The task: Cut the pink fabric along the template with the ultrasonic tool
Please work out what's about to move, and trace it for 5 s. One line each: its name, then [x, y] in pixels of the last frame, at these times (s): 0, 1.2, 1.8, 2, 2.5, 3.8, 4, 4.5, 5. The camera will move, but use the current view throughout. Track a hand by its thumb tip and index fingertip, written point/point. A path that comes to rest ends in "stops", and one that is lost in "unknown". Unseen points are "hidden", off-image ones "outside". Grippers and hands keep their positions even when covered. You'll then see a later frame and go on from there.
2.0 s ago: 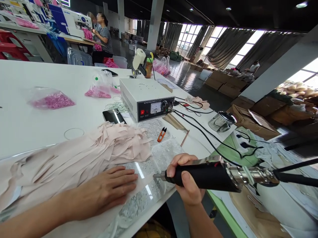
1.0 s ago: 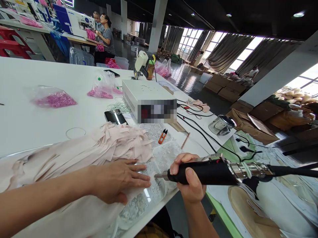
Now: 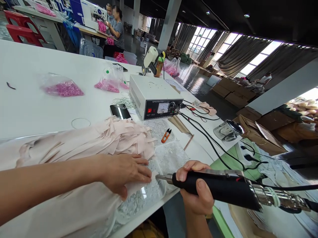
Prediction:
black handheld ultrasonic tool: [216, 187] [208, 197] [200, 200] [198, 200] [190, 205] [207, 191] [226, 213] [206, 181] [199, 173]
pale pink fabric piece: [79, 208] [72, 216] [71, 220] [72, 223] [71, 224] [78, 211] [83, 212] [96, 210] [100, 205]
left hand: [123, 201]/[152, 186] [124, 201]/[152, 189] [123, 203]/[151, 186] [123, 202]/[151, 188] [123, 202]/[151, 190] [119, 224]/[127, 198] [113, 229]/[130, 210] [112, 196]/[122, 183] [128, 168]/[125, 171]
right hand: [200, 180]/[194, 171] [193, 188]/[187, 182] [187, 191]/[179, 186] [185, 194]/[178, 187] [177, 200]/[171, 194] [198, 190]/[190, 178] [210, 206]/[198, 192] [199, 178]/[191, 169] [190, 170]/[184, 163]

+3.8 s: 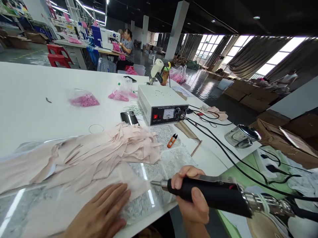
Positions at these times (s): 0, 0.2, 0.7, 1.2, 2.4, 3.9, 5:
black handheld ultrasonic tool: [209, 194] [227, 216] [209, 185] [202, 177] [188, 168] [188, 168] [181, 167]
pale pink fabric piece: [92, 205] [95, 207] [106, 207] [110, 202] [108, 196] stops
left hand: [126, 221]/[133, 198] [120, 226]/[135, 209] [120, 195]/[129, 183] [135, 170]/[132, 172] [129, 176]/[136, 173] [127, 179]/[138, 174] [127, 181]/[136, 176]
right hand: [199, 192]/[192, 180] [211, 209]/[199, 194] [201, 181]/[193, 172] [192, 173]/[187, 165] [178, 164]/[174, 158] [179, 163]/[174, 158] [170, 162]/[167, 159]

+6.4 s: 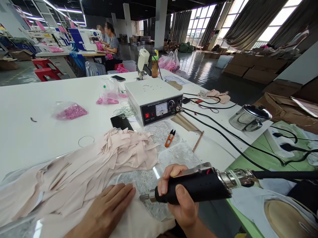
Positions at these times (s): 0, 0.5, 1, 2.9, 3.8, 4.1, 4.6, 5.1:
black handheld ultrasonic tool: [192, 187] [188, 186] hidden [223, 231] [198, 205] [201, 206] [228, 233] outside
pale pink fabric piece: [102, 219] [102, 219] [102, 219] [101, 223] [101, 222] [101, 222] [100, 225] [99, 227]
left hand: [118, 202]/[135, 191] [119, 202]/[135, 192] [118, 202]/[135, 192] [130, 209]/[138, 197] [130, 215]/[137, 200] [130, 215]/[137, 199] [132, 218]/[141, 199] [128, 218]/[140, 207]
right hand: [180, 185]/[175, 179] [174, 183]/[169, 175] unknown

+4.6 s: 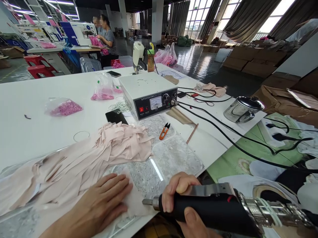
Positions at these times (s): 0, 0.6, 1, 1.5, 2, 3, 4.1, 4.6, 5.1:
black handheld ultrasonic tool: [206, 210] [211, 221] [209, 223] [194, 207] [205, 203] [232, 221] [225, 216] [212, 214] [199, 208]
left hand: [125, 204]/[134, 187] [121, 204]/[134, 195] [120, 205]/[136, 196] [120, 205]/[136, 197] [118, 200]/[134, 190] [131, 222]/[140, 200] [145, 226]/[153, 203] [146, 228]/[152, 202] [139, 227]/[152, 202]
right hand: [189, 211]/[180, 194] [191, 214]/[181, 204] [191, 215]/[180, 204] [173, 205]/[168, 188] [187, 200]/[179, 187] [215, 226]/[201, 205] [212, 229]/[200, 204] [197, 200]/[190, 203] [187, 215]/[180, 199]

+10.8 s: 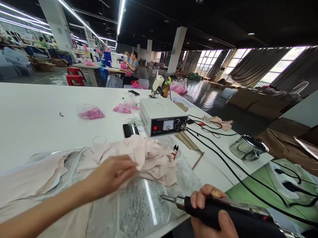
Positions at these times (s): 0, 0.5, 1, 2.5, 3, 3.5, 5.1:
black handheld ultrasonic tool: [229, 216] [224, 224] hidden [225, 208] [223, 212] [226, 212] hidden
pale pink fabric piece: [75, 218] [100, 211] [109, 200] [120, 208] [109, 205] [102, 206] [106, 207]
pile of pale pink fabric pieces: [130, 160] [129, 161] [129, 157] [132, 153] [132, 153] [132, 153] [128, 151]
orange thread snips: [175, 152] [175, 152] [175, 152] [175, 152] [175, 152] [175, 152] [189, 151]
left hand: [136, 168]/[138, 172] [120, 209]/[137, 202] [140, 160]/[152, 149] [149, 179]/[149, 184] [129, 216]/[144, 214] [128, 207]/[139, 214] [182, 160]/[181, 156]
right hand: [226, 209]/[215, 195] [216, 216]/[205, 201] unknown

